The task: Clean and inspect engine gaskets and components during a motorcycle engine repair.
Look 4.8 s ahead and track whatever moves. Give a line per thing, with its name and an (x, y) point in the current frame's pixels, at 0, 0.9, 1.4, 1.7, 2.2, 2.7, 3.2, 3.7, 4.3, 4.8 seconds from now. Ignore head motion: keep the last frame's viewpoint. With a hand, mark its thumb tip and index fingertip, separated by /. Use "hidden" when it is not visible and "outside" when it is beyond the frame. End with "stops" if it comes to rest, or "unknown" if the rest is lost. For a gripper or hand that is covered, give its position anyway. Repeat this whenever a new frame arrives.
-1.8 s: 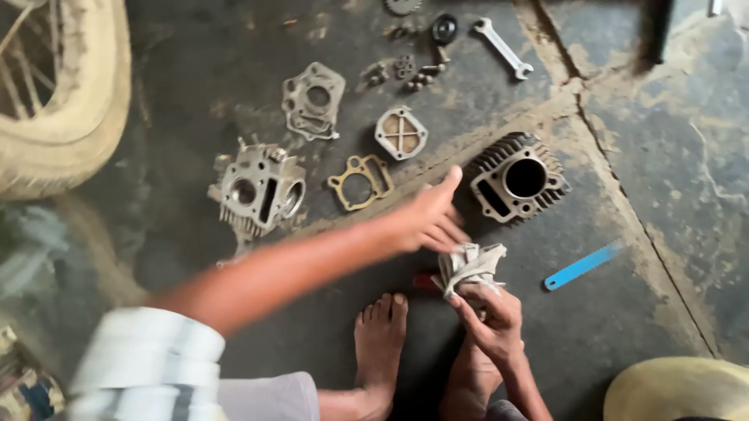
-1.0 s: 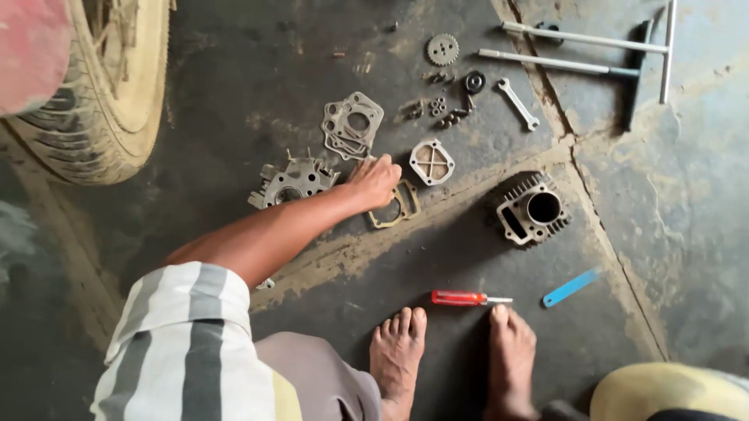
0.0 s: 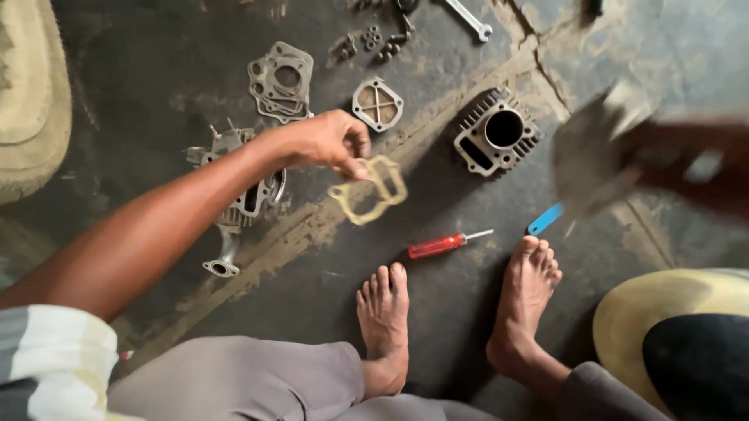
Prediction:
tan cylinder base gasket: (370, 189) (485, 219) (484, 208) (469, 213) (446, 240) (437, 242) (432, 248) (433, 253) (422, 256) (421, 257)
grey cleaning rag: hidden (499, 179) (562, 136) (486, 182) (511, 182) (442, 209) (482, 200) (435, 225) (480, 227) (436, 230)
left hand: (360, 180)/(360, 163) (469, 186)/(473, 179) (457, 180)/(459, 179) (457, 184)/(460, 179) (440, 219)/(434, 220) (428, 226)/(433, 224) (419, 233)/(423, 233) (415, 234)/(411, 227) (403, 237)/(401, 233) (412, 239)/(406, 228)

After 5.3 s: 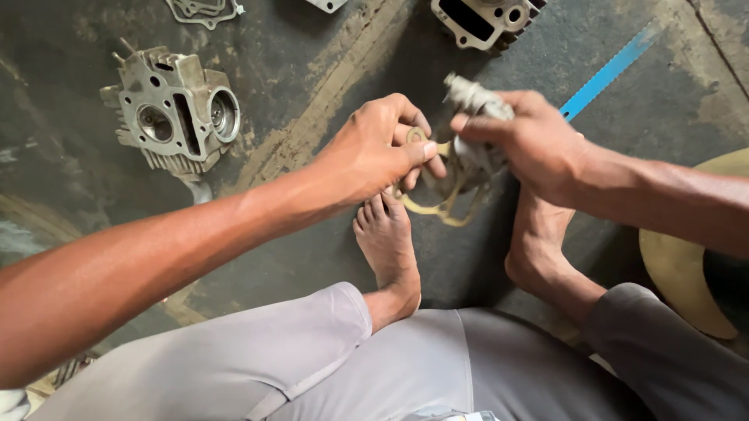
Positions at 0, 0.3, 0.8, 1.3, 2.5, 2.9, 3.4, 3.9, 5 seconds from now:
tan cylinder base gasket: (439, 181) (434, 186) (430, 183) (438, 159) (455, 179) (440, 187) (444, 185) (416, 170) (444, 143)
grey cleaning rag: (477, 123) (496, 120) (465, 144) (481, 123) (464, 119) (467, 102) (453, 135) (496, 98) (455, 98)
left hand: (430, 144)/(421, 137) (421, 154)/(415, 142) (426, 149)/(415, 139) (418, 148)/(416, 141) (414, 160)/(414, 162) (407, 178)/(402, 172) (417, 153)/(411, 157) (394, 146)/(393, 154) (404, 133)/(407, 135)
right hand: (459, 125)/(460, 133) (481, 126)/(477, 125) (447, 155)/(434, 137) (455, 143)/(446, 125) (434, 135)/(440, 127) (457, 80)/(459, 95) (432, 142)/(428, 148) (479, 122)/(472, 94) (434, 105)/(433, 100)

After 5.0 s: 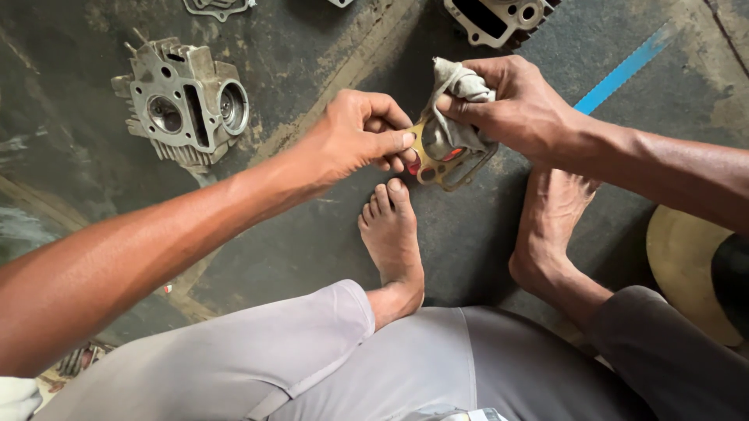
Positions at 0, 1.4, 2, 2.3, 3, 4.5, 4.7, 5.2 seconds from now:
tan cylinder base gasket: (448, 146) (435, 148) (415, 145) (425, 150) (431, 152) (436, 158) (431, 160) (420, 164)
grey cleaning rag: (459, 103) (444, 107) (465, 82) (429, 106) (432, 101) (430, 100) (451, 101) (434, 110)
left hand: (409, 136)/(411, 138) (410, 125)/(406, 128) (388, 122)/(381, 129) (395, 130)/(386, 136) (400, 124)/(389, 132) (400, 124)/(404, 133) (398, 123)/(398, 133) (392, 128)/(394, 138)
right hand: (439, 109)/(438, 105) (429, 116)/(421, 112) (461, 84)/(447, 70) (422, 125)/(414, 113) (426, 115)/(413, 102) (416, 119)/(411, 96) (445, 121)/(440, 99) (440, 128)/(433, 114)

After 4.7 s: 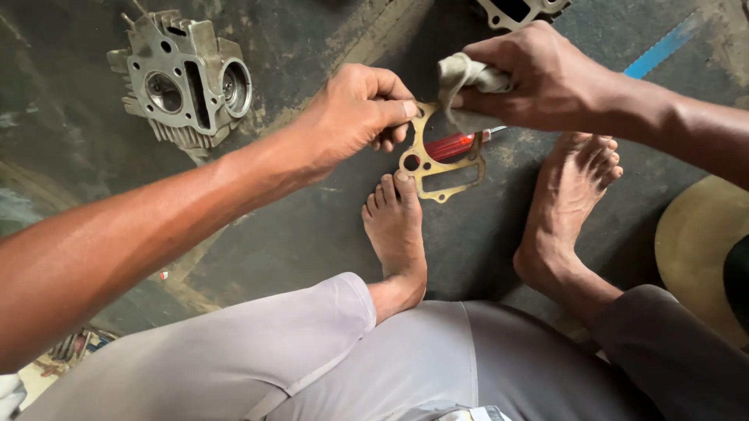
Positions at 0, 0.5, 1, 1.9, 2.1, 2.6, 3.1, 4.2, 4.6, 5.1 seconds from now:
tan cylinder base gasket: (445, 150) (433, 153) (442, 157) (430, 160) (428, 151) (429, 157) (427, 155) (418, 93) (429, 109) (385, 65)
grey cleaning rag: (468, 87) (449, 95) (447, 96) (448, 99) (474, 64) (442, 100) (477, 65) (462, 81) (460, 81) (410, 84)
left hand: (412, 108)/(411, 119) (405, 113)/(406, 124) (417, 120)/(422, 126) (421, 141)/(407, 144) (416, 138)/(404, 145) (422, 128)/(415, 146) (416, 136)/(408, 152) (402, 83)/(400, 96) (399, 80)/(400, 85) (355, 54)/(357, 65)
right hand: (461, 108)/(456, 84) (456, 115)/(448, 100) (441, 121)/(447, 99) (424, 97)/(420, 87) (458, 43)/(456, 51) (419, 101)/(431, 95) (449, 39)/(449, 55) (449, 74)/(441, 72) (429, 47)/(453, 80) (408, 136)/(403, 89)

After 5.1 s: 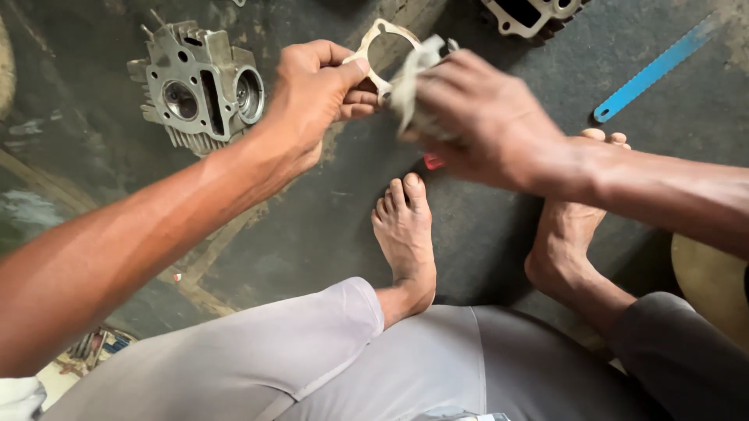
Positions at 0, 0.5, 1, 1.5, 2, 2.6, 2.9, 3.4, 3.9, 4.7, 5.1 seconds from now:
tan cylinder base gasket: (393, 70) (384, 92) (416, 126) (418, 121) (377, 104) (406, 129) (413, 116) (401, 93) (395, 91) (388, 81) (392, 88)
grey cleaning rag: (417, 89) (412, 73) (436, 103) (453, 98) (494, 112) (419, 111) (437, 84) (483, 98) (452, 104) (462, 112) (503, 92)
left hand: (364, 60)/(366, 70) (362, 55)/(364, 106) (393, 106)/(382, 111) (403, 93)/(395, 98) (369, 108)/(366, 96) (389, 127)/(384, 125) (400, 113)/(393, 114) (381, 134)/(389, 124) (386, 133)/(389, 127) (390, 149)/(386, 146) (393, 153)/(384, 156)
right hand: (415, 140)/(410, 94) (423, 89)/(437, 73) (415, 108)/(399, 91) (429, 97)/(459, 90) (482, 114)/(492, 110) (450, 145)/(428, 120) (463, 109)/(453, 99) (500, 118)/(469, 76) (469, 111)/(425, 100) (426, 80)/(429, 101) (495, 45)/(494, 67)

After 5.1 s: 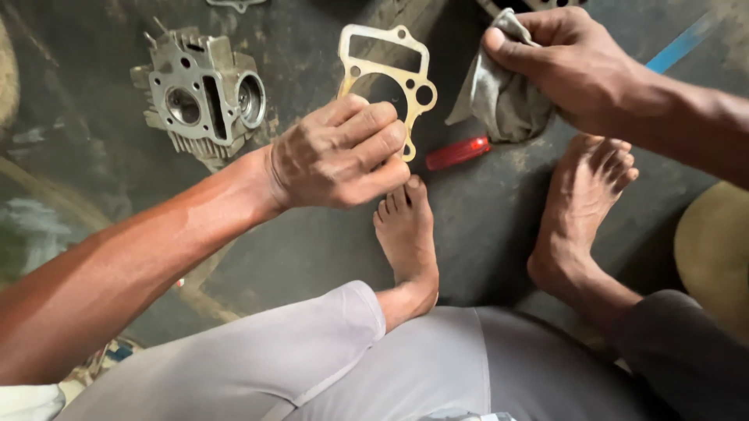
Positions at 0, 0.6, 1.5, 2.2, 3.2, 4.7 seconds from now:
tan cylinder base gasket: (386, 88) (385, 75) (410, 115) (387, 106) (400, 110) (405, 115)
grey cleaning rag: (501, 88) (462, 113) (466, 111) (471, 119) (462, 127) (469, 134)
left hand: (390, 153)/(381, 157) (399, 145)/(389, 150) (419, 91)/(416, 95) (394, 84)/(388, 90) (407, 92)/(393, 99) (418, 94)/(395, 101)
right hand: (491, 40)/(491, 63) (447, 77)/(436, 103) (440, 84)/(463, 104) (455, 99)/(436, 82) (441, 94)/(432, 91) (446, 102)/(443, 108)

